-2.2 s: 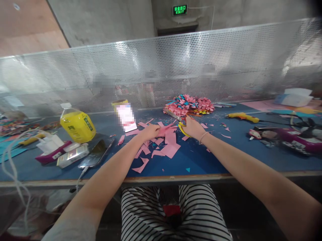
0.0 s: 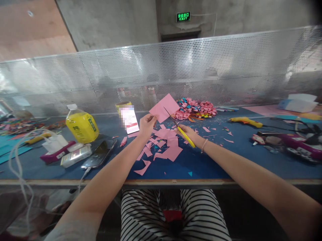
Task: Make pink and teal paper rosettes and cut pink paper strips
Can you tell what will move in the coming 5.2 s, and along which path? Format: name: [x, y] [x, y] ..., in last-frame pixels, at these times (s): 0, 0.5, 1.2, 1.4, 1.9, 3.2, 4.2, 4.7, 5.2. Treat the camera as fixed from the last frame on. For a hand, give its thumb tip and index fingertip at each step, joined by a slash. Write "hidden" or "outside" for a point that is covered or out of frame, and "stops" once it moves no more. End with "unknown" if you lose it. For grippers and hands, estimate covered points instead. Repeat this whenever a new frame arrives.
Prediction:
pink paper sheet: [164, 108] [165, 109] [163, 110] [163, 110] [167, 113] [170, 115] [171, 117] [170, 117] [167, 136]
left hand: [158, 116]/[157, 120] [159, 116]/[157, 122] [159, 117]/[157, 122] [159, 117]/[157, 122] [162, 118]/[159, 123] [165, 120]/[161, 125] [167, 122]/[163, 126] [167, 123]/[163, 127] [163, 135]/[159, 139]

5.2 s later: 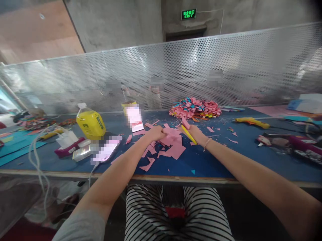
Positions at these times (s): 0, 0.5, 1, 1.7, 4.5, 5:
yellow-handled scissors: [183, 127] [185, 138] stops
pink paper strip: [186, 123] [182, 134] stops
left hand: [167, 134]/[162, 138] [123, 142]/[111, 137] [122, 143]/[110, 137] [118, 143]/[95, 129] unknown
right hand: [180, 129]/[183, 134] [186, 137]/[188, 135] stops

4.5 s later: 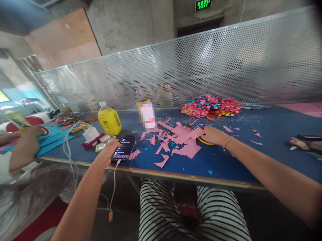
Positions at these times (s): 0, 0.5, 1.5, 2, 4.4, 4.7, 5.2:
yellow-handled scissors: [201, 138] [201, 138] [201, 138] [204, 134] [203, 126] [204, 118] [204, 119]
pink paper sheet: [183, 134] [183, 134] [183, 134] [184, 132] [179, 125] [179, 120] [184, 119]
right hand: [200, 136]/[203, 133] [200, 135]/[203, 133] [200, 135]/[203, 134] [203, 132]/[205, 128] [202, 126]/[207, 123] [202, 123]/[206, 120] [200, 123]/[205, 122]

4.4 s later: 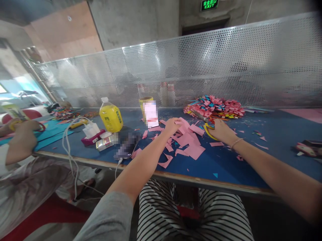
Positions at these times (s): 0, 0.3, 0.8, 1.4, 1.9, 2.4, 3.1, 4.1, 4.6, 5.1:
yellow-handled scissors: [207, 127] [208, 119] [209, 120] [211, 120] [213, 119] [212, 119] [210, 120] [209, 123] stops
pink paper sheet: [183, 125] [183, 120] [188, 119] [195, 123] [196, 124] stops
left hand: [180, 125]/[182, 121] [177, 120]/[180, 117] [182, 121]/[177, 112] [190, 126]/[186, 127] [189, 125]/[184, 129] [190, 125]/[184, 128] [188, 128]/[184, 130] [188, 128]/[183, 130] [177, 129]/[172, 124] [160, 119]/[145, 118]

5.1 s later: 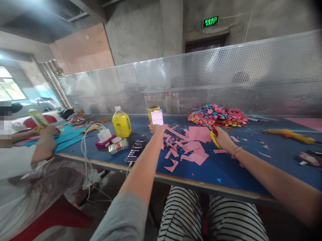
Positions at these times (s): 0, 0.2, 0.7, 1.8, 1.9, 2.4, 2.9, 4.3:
pink paper sheet: [200, 134] [200, 134] [200, 134] [200, 134] [200, 134] [200, 134] [200, 134] [186, 112]
left hand: [166, 126]/[152, 124] [166, 126]/[150, 121] [145, 152]/[136, 141] [144, 150]/[136, 143] stops
right hand: [210, 135]/[214, 133] [211, 135]/[216, 133] [210, 135]/[213, 134] [212, 135]/[214, 132] [212, 135]/[214, 132] [213, 134]/[214, 131] [212, 132]/[213, 129] [203, 134]/[209, 137]

